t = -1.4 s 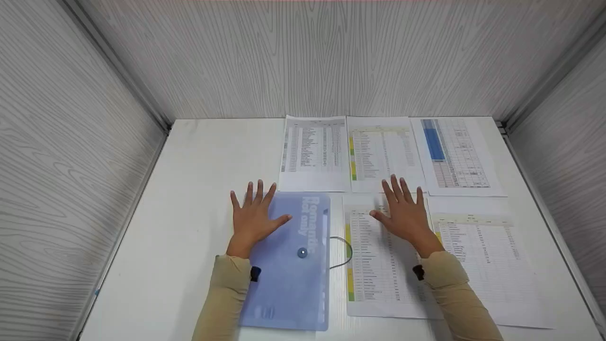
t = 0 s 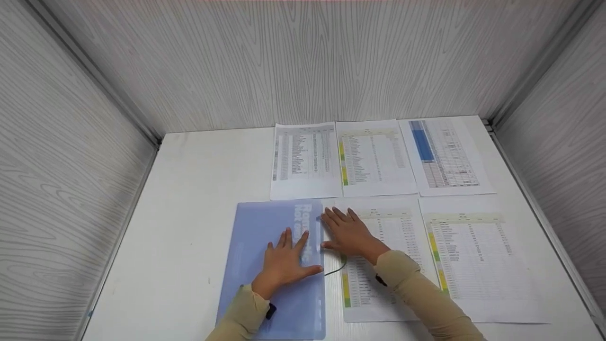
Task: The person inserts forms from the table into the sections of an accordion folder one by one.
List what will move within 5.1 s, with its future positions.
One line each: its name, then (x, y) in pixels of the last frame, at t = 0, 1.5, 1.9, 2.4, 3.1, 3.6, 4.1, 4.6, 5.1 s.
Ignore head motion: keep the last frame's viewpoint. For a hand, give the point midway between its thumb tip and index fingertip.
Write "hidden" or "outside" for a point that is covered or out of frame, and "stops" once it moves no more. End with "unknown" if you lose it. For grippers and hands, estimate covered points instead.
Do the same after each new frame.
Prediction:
left hand: (311, 244) (314, 250) (312, 250) (312, 249) (305, 247) (289, 241) (273, 236) (254, 234) (238, 231)

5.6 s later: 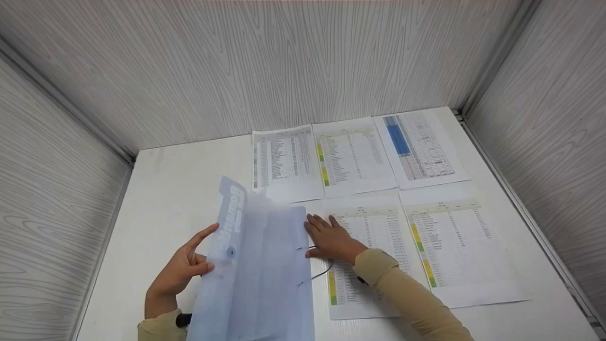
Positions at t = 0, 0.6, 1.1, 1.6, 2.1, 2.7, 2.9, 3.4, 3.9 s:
left hand: (214, 241) (221, 242) (225, 242) stops

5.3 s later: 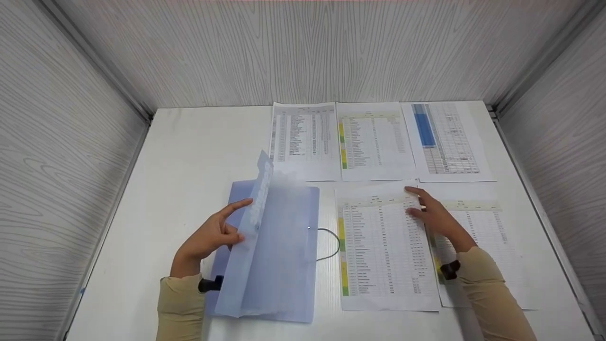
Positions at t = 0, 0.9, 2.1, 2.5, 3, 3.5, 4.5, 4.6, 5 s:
translucent blue accordion folder: (265, 249) (265, 250) (265, 248) (259, 247) (255, 247) stops
printed form with yellow-green margin: (384, 245) (390, 232) (353, 222) (334, 231) (319, 240) (310, 244) (305, 236) stops
right hand: (402, 194) (418, 176) (390, 165) (369, 172) (352, 181) (346, 183) (335, 176) (334, 177) (330, 187)

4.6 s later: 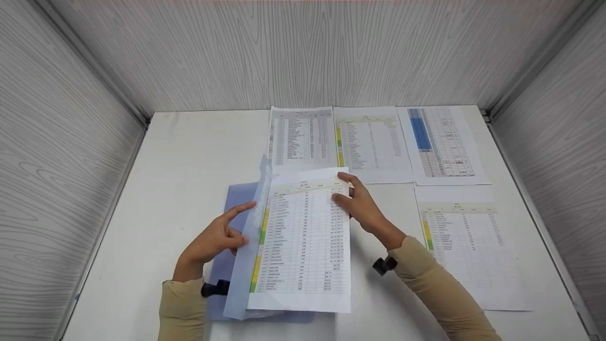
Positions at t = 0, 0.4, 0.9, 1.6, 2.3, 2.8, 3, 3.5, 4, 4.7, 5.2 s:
printed form with yellow-green margin: (302, 240) (302, 241) (298, 239) (285, 242) (285, 241) (281, 241) (281, 241) (280, 241) (279, 241) (279, 241) (274, 241)
right hand: (332, 180) (329, 190) (326, 196) (305, 199) (304, 198) (295, 199) (298, 198) (300, 201) (296, 205) (295, 206) (284, 208)

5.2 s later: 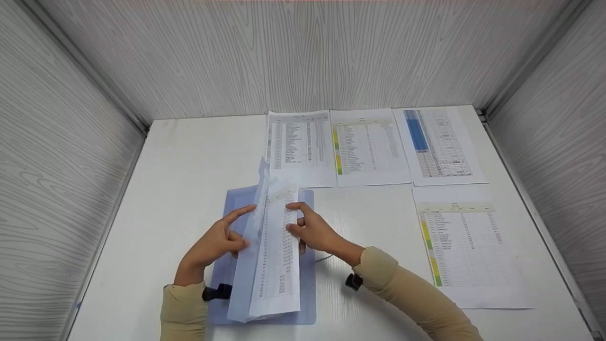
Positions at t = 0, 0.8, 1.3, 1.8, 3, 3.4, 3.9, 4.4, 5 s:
right hand: (282, 211) (285, 211) (282, 212) (275, 217) (293, 218) (323, 206) (363, 201) (404, 191) (460, 192)

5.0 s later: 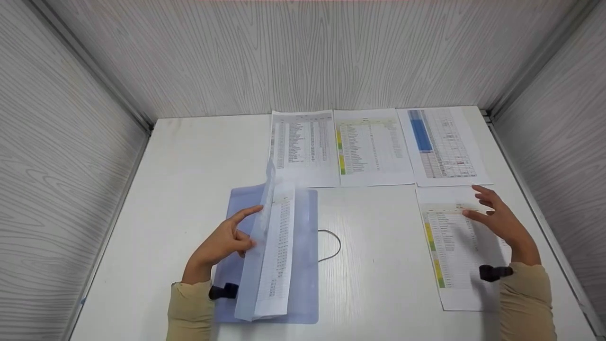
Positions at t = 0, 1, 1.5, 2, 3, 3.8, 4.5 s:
right hand: (464, 193) (506, 216) (502, 220) (499, 222) stops

